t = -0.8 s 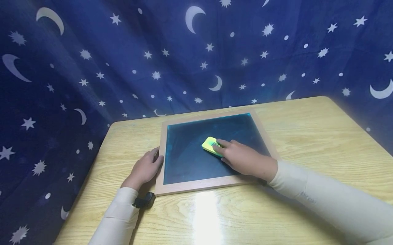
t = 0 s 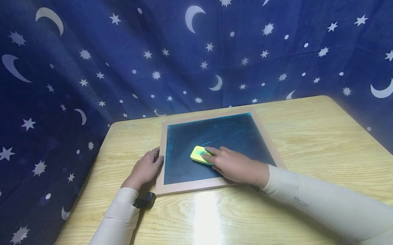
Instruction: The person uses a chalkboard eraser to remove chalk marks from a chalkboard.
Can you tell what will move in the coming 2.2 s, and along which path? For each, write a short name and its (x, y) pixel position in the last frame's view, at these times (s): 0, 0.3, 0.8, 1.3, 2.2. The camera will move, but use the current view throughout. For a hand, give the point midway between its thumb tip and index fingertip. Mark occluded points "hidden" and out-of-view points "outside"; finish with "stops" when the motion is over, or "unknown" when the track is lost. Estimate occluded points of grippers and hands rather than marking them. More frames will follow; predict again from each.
yellow chalkboard eraser: (202, 155) (206, 148) (224, 138) (234, 137) (266, 126)
right hand: (208, 163) (212, 156) (230, 146) (239, 143) (270, 135)

